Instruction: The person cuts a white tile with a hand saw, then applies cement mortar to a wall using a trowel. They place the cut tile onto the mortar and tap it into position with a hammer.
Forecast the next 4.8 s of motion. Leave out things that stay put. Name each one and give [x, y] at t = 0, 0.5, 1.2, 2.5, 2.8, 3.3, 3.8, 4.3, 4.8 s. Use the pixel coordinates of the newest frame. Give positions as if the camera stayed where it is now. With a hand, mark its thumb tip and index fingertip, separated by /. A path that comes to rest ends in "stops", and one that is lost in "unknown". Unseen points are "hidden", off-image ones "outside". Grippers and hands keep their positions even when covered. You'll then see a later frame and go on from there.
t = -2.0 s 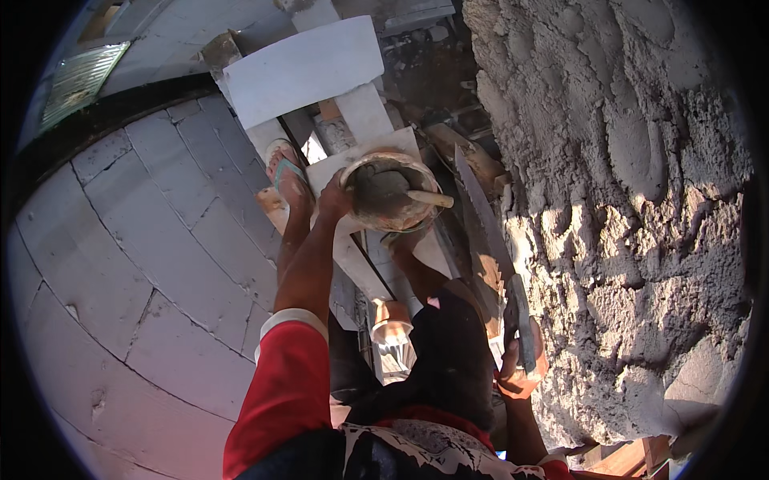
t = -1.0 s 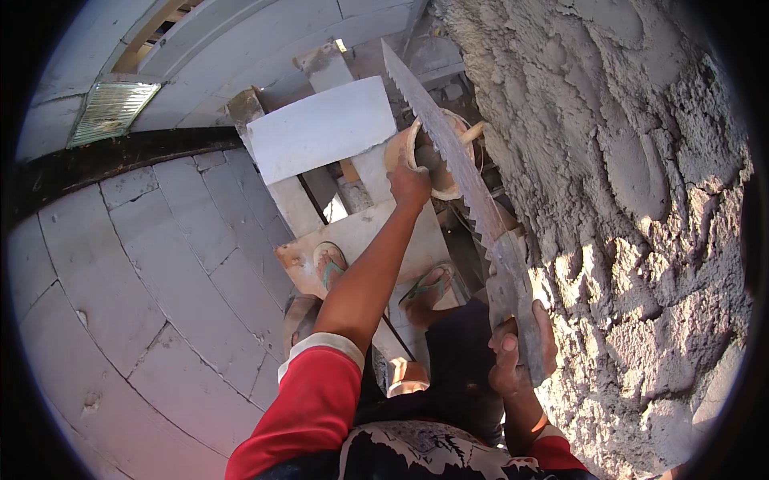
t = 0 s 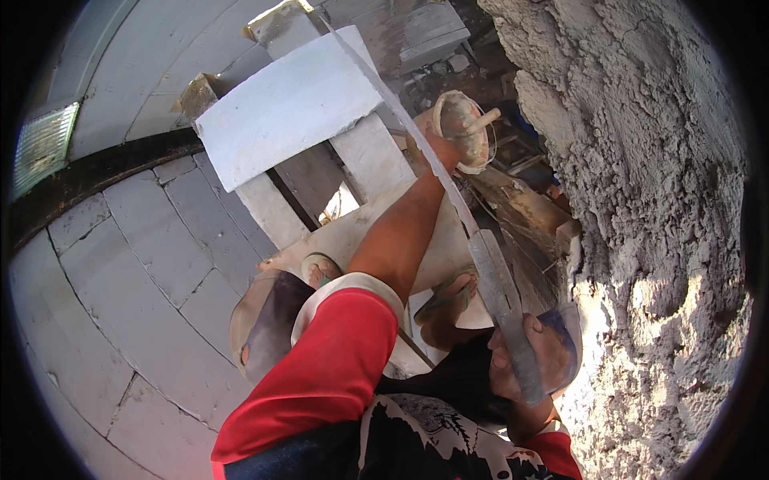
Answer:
small orange mortar bucket: [453, 133] [447, 133] [423, 134] [462, 81] [462, 81] hidden hidden hidden hidden
large-toothed hand saw: [463, 216] [459, 230] [482, 203] [459, 148] [487, 147] [455, 150] [391, 127] [413, 144] [410, 165]
white block tile: [292, 107] [292, 107] [292, 107] [300, 104] [357, 92] [381, 89] [384, 89] [400, 121] [405, 122]
left hand: [452, 141]/[434, 132] [452, 134]/[438, 122] [446, 138]/[433, 118] [232, 137]/[223, 134] [282, 109]/[263, 100] [316, 94]/[300, 60] [331, 75]/[314, 56] [374, 75]/[350, 77] [378, 77]/[346, 83]
right hand: [487, 345]/[514, 318] [478, 351]/[506, 327] [501, 343]/[534, 313] [497, 226]/[516, 190] [498, 211]/[513, 177] [466, 265]/[498, 231] [400, 200]/[425, 155] [424, 253]/[452, 209] [423, 281]/[445, 244]

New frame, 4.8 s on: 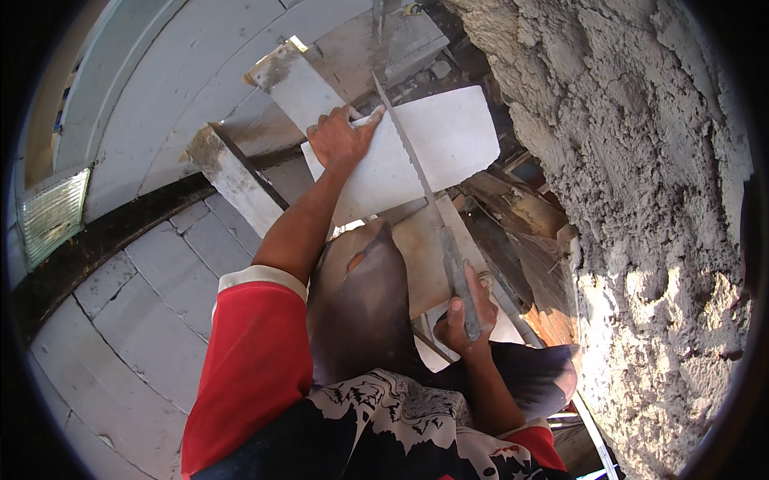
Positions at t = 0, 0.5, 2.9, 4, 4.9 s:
large-toothed hand saw: [430, 202] [425, 200] [424, 201] [416, 188] [433, 205]
left hand: [384, 114]/[352, 120] [380, 115]/[353, 122] [369, 109]/[350, 120] stops
right hand: [453, 298]/[467, 265] [444, 290]/[455, 254] [446, 275]/[455, 239] [434, 250]/[441, 218] [466, 299]/[474, 259]

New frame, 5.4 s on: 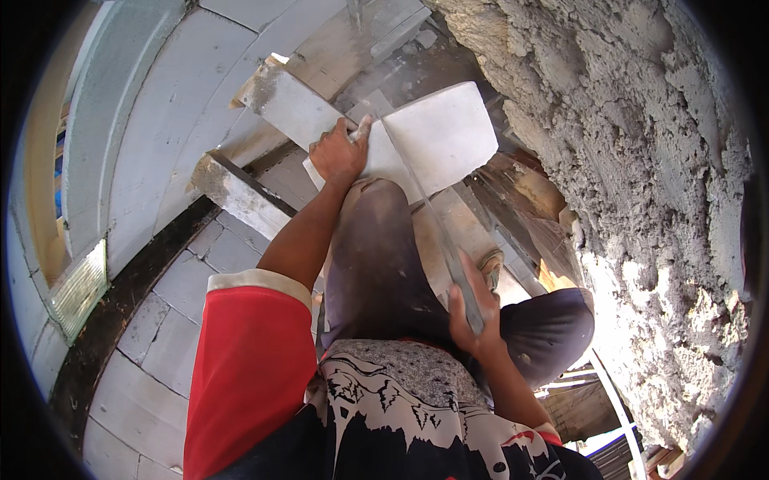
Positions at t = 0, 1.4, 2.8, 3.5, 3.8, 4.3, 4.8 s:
large-toothed hand saw: [433, 216] [412, 177] [441, 228] [414, 177] [436, 228] [417, 190] [409, 170]
white block tile: [423, 142] [443, 146] stops
left hand: [374, 119]/[352, 128] [456, 130]/[441, 95] [458, 127]/[441, 91] [459, 131]/[442, 95] [458, 126]/[441, 90] [456, 129]/[443, 92] [455, 133]/[440, 98]
right hand: [455, 283]/[463, 248] [419, 219]/[425, 195] [466, 314]/[478, 280] [419, 208]/[424, 179] [452, 282]/[459, 251] [425, 232]/[433, 203] [414, 207]/[422, 179]

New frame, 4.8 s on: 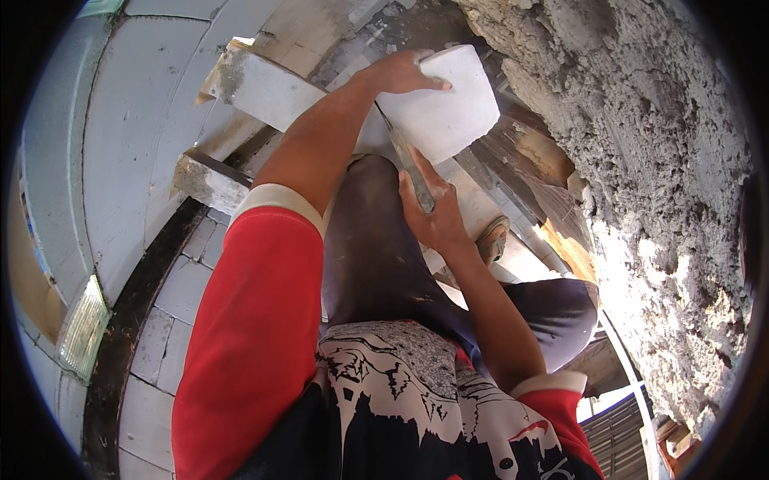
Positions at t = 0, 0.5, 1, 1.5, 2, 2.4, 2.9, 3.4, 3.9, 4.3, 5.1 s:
large-toothed hand saw: [398, 144] [414, 181] [435, 207] [435, 208] [410, 162] [403, 159] [404, 144] [430, 187] [440, 199] [435, 192] [431, 189]
white block tile: [437, 110] [429, 110] [434, 108] [433, 108] [438, 105] [431, 93] [426, 79] [429, 88] stops
left hand: [445, 94]/[423, 56] [442, 91]/[418, 52] [444, 86]/[422, 47] [445, 88]/[418, 50] [444, 90]/[406, 69] [419, 79]/[374, 68] [407, 64]/[374, 60] [419, 70]/[378, 60] [417, 72]/[372, 61] [416, 79]/[375, 67] [416, 73]/[377, 64]
right hand: [408, 185]/[414, 152] [427, 220]/[431, 184] [466, 282]/[469, 251] [460, 283]/[467, 249] [420, 197]/[425, 168] [408, 189]/[414, 160] [412, 172]/[416, 140] [449, 236]/[449, 200] [468, 264]/[469, 228] [460, 261]/[461, 220] [451, 239]/[451, 201]

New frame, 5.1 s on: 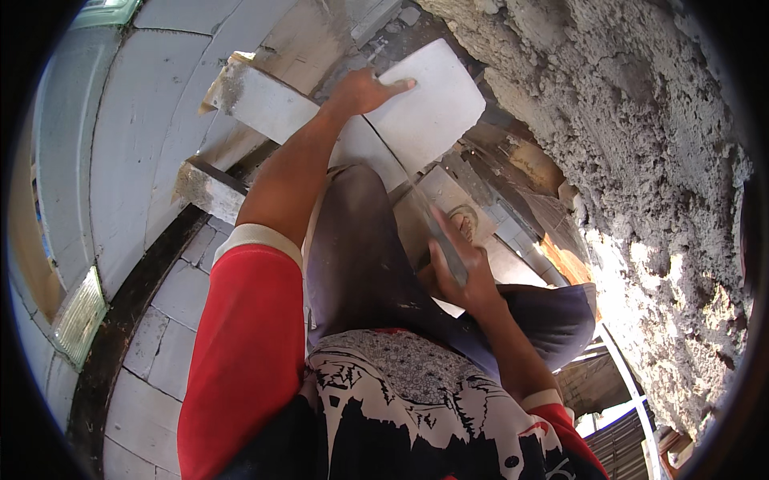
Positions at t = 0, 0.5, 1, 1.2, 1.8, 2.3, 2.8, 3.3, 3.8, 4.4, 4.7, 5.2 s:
large-toothed hand saw: [418, 198] [434, 222] [427, 212] [436, 227] [413, 186] [440, 205] [557, 247] [519, 329] [461, 265] [490, 277] [513, 286] hidden
white block tile: [424, 107] [426, 105] [428, 106] [425, 105] [423, 103] [413, 80] [367, 39] [320, 73] [251, 128] [581, 376] [549, 322] [516, 284]
white block tile half: hidden hidden hidden hidden [365, 154] [365, 154] [365, 154] [365, 154] [365, 154] [365, 154] [365, 154] [331, 126]
left hand: [412, 86]/[376, 77] [414, 87]/[375, 84] [418, 86]/[386, 69] [414, 83]/[381, 66] [415, 84]/[375, 76] [408, 61]/[361, 64] [330, 26]/[314, 58] [272, 78]/[279, 83] [168, 187]/[193, 136] [570, 401]/[566, 348] [547, 248]/[546, 207] [296, 159]/[267, 166]
right hand: [437, 248]/[438, 210] [466, 301]/[470, 265] [439, 250]/[444, 215] [457, 285]/[458, 250] [430, 243]/[433, 210] [456, 242]/[455, 207] [582, 287]/[586, 259] [529, 354]/[520, 338] [432, 320]/[423, 321] [559, 420]/[564, 370] [547, 354]/[543, 330] [503, 277]/[493, 263]

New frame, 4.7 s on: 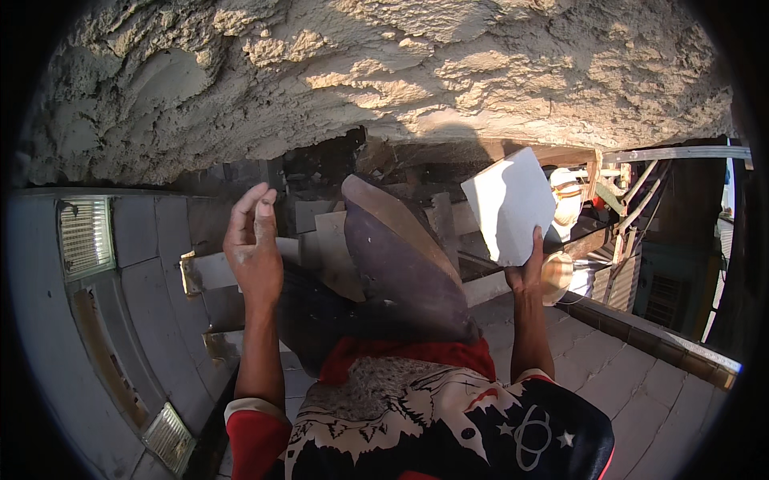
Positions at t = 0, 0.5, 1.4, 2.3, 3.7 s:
white block tile: [509, 206] [495, 215] hidden hidden hidden
white block tile half: [286, 252] [265, 257] [266, 246] [209, 373] hidden
left hand: [261, 203]/[260, 188] [259, 290]/[257, 309] [251, 240]/[247, 240] [210, 440]/[181, 411] unknown
right hand: [540, 228]/[521, 217] [479, 223]/[464, 223] [400, 158]/[400, 153] unknown

